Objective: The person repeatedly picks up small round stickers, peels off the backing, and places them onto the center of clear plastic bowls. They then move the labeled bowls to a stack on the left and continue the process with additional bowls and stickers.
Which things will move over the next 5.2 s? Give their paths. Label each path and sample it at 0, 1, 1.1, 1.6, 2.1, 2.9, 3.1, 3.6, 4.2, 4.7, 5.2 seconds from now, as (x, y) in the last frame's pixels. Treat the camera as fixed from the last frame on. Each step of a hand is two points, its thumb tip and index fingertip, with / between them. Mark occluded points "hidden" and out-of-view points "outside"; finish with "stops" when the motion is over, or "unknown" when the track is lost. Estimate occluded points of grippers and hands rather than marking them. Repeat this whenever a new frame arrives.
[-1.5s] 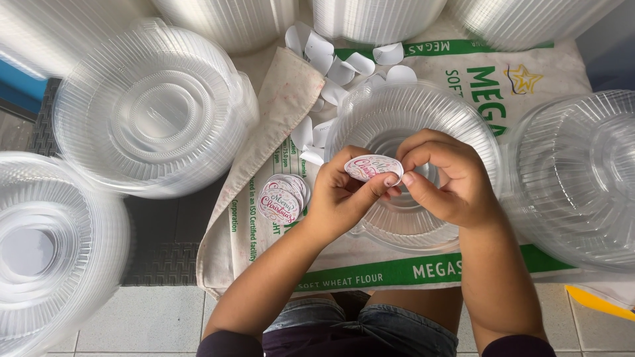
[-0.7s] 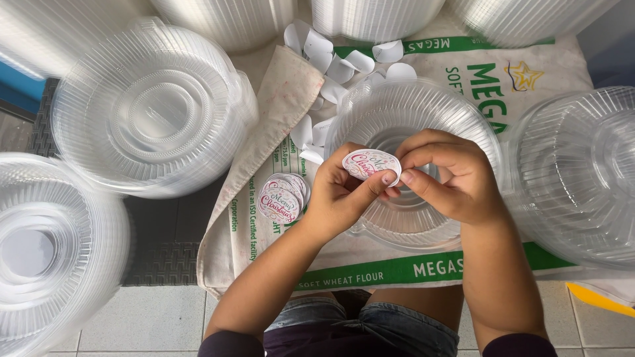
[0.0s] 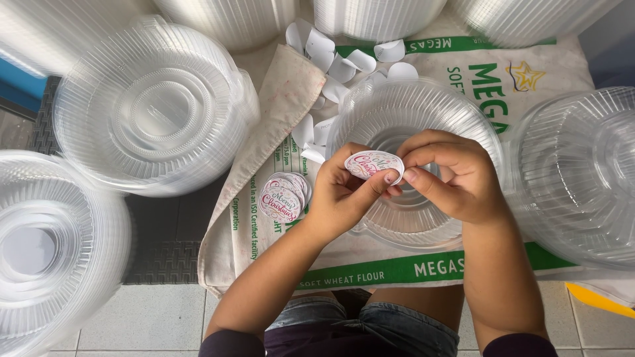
round Merry Christmas sticker: (374, 166) (374, 166) (375, 166) (390, 150) (398, 141) (356, 121) (357, 120) (413, 149) outside outside outside
left hand: (397, 175)/(388, 167) (395, 175)/(386, 166) (398, 174)/(387, 168) (389, 177)/(331, 131) (405, 177)/(398, 158) (333, 128)/(340, 120) (332, 122)/(347, 118) (364, 132)/(364, 155) (345, 124)/(347, 117) (343, 128)/(345, 119) (347, 131)/(346, 122)
right hand: (404, 169)/(400, 173) (405, 172)/(404, 174) (405, 172)/(405, 175) (418, 158)/(421, 164) (414, 166)/(410, 169) (423, 84)/(397, 65) (367, 144)/(357, 103) (426, 139)/(427, 143) outside outside outside

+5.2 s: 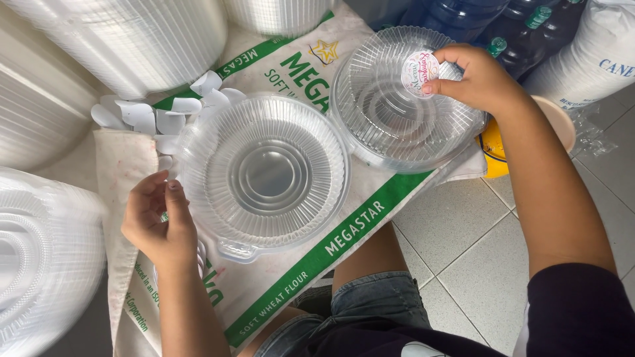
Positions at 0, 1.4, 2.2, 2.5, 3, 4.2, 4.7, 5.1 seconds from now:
round Merry Christmas sticker: (420, 74) (387, 56) (257, 153) (259, 150) (242, 132) outside stops
clear ribbed plastic bowl lid: (409, 94) (415, 54) (253, 154) (254, 152) (247, 122) outside stops
clear plastic bowl base: hidden (405, 107) (401, 99) (398, 99) (392, 85) outside outside outside
left hand: (170, 184)/(166, 176) (175, 176)/(173, 173) (237, 185)/(225, 165) (241, 184)/(223, 167) (198, 209)/(183, 176) outside outside outside
right hand: (424, 89)/(429, 67) (496, 31)/outside (391, 151)/(384, 151) (397, 145)/(388, 146) (411, 129)/(403, 134) (6, 296)/(15, 288) outside/(11, 291) (2, 291)/outside

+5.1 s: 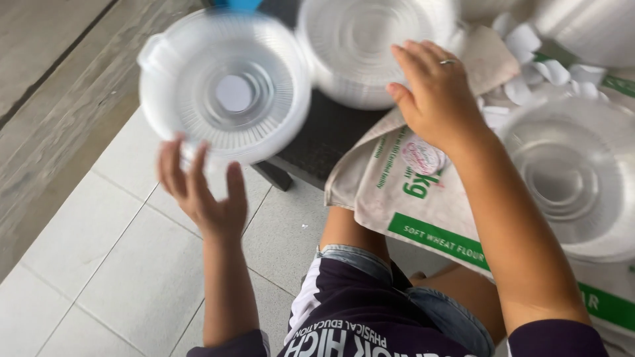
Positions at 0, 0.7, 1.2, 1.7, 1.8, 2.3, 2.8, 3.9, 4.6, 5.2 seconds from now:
round Merry Christmas sticker: (421, 156) (438, 156) (444, 158) (570, 176) (608, 181) (608, 153) (606, 156) (606, 164) (603, 170) outside
clear ribbed plastic bowl lid: (568, 178) (584, 179) outside outside outside stops
left hand: (231, 162)/(207, 146) (433, 174)/(429, 139) (428, 163)/(427, 151) (575, 197)/(565, 152) (616, 202)/(605, 150) (607, 176)/(591, 173) (599, 186)/(594, 179) (606, 193)/(599, 181) (614, 196)/(608, 181) (628, 198)/(632, 177)
right hand: (391, 85)/(395, 49) (538, 217)/(525, 222) outside outside outside outside outside/(628, 175) (634, 187)/(630, 188) (630, 188)/(625, 193) outside

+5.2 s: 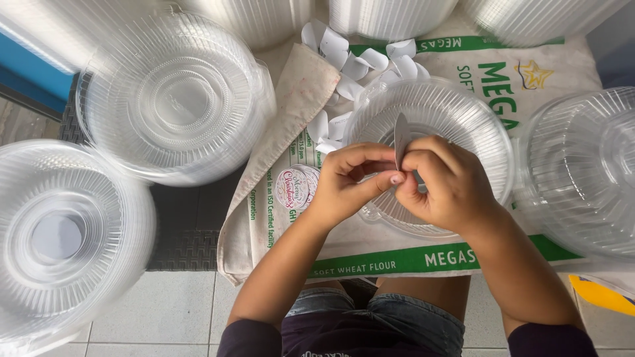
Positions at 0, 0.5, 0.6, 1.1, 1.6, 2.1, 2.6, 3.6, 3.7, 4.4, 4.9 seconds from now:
round Merry Christmas sticker: (401, 140) (380, 117) (366, 111) (372, 111) (514, 116) outside outside (621, 163) (621, 165) outside (424, 133)
white sticker backing paper: hidden (447, 42) (457, 16) hidden hidden hidden hidden hidden hidden hidden hidden
clear ribbed plastic bowl lid: (610, 174) (610, 174) (610, 174) (610, 174) (610, 174) (610, 174) (610, 174) (610, 174) (610, 174) (632, 174) (426, 135)
left hand: (404, 177)/(400, 156) (368, 141)/(367, 146) (355, 136)/(335, 112) (338, 115)/(352, 138) (335, 122)/(348, 114) (350, 129)/(353, 117) (349, 129)/(351, 118) (359, 135)/(353, 120) (359, 136)/(354, 121) (374, 143)/(369, 131) (380, 167)/(384, 152)
right hand: (408, 169)/(406, 170) (474, 59)/(480, 55) (471, 41)/(477, 41) (384, 117)/(373, 74) (523, 121)/(540, 105) outside outside outside/(625, 144) outside/(620, 146) outside (623, 221)/(605, 197)

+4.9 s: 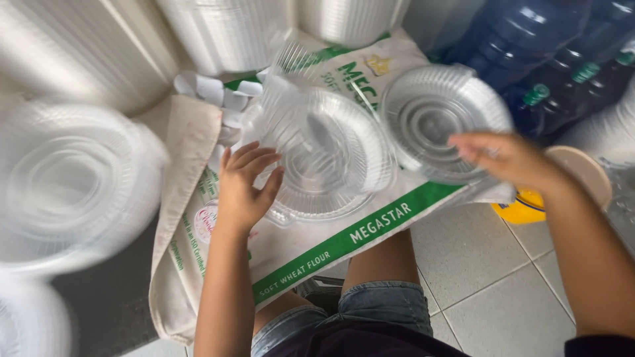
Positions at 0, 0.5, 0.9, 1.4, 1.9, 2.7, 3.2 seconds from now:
round Merry Christmas sticker: (319, 134) (317, 144) (321, 141) (319, 143) (270, 165) outside outside
clear ribbed plastic bowl lid: (313, 134) (318, 142) (322, 135) (323, 135) (274, 160) outside outside
clear plastic bowl base: (443, 121) (441, 122) (442, 122) (445, 120) (406, 114) (58, 168) (49, 162)
left hand: (282, 171)/(281, 158) (276, 183)/(269, 137) (270, 189)/(269, 134) (259, 194)/(271, 132) (227, 284)/(175, 172) outside (11, 241)/(6, 224)
right hand: (466, 147)/(454, 136) (447, 171)/(441, 165) (452, 168)/(447, 164) (458, 160)/(453, 161) (429, 167)/(423, 171) (94, 213)/(91, 213) (76, 212)/(97, 210)

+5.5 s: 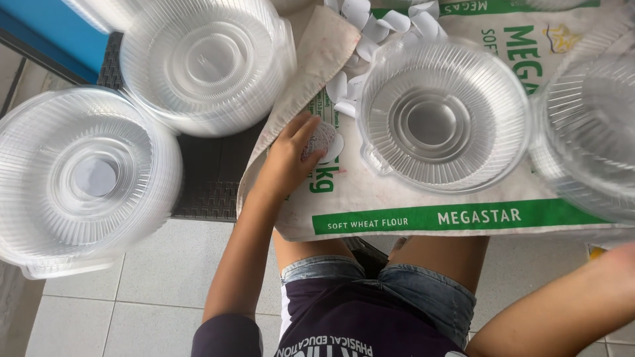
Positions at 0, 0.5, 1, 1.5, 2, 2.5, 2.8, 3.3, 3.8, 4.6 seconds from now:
round Merry Christmas sticker: (330, 145) (330, 145) (307, 152) (310, 135) (331, 127) (379, 142) (386, 140) (389, 104) (380, 111) (373, 126)
round Merry Christmas sticker: (316, 141) (308, 143) (281, 147) (303, 149) (317, 128) (318, 134) (314, 149) (297, 162) stops
left hand: (321, 153)/(317, 117) (311, 156)/(299, 104) (283, 151)/(278, 120) (299, 161)/(296, 123) (309, 132)/(302, 109) (305, 140)/(317, 139) (322, 153)/(330, 127) (415, 97)/(382, 98) (401, 120)/(388, 87) (392, 140)/(390, 89)

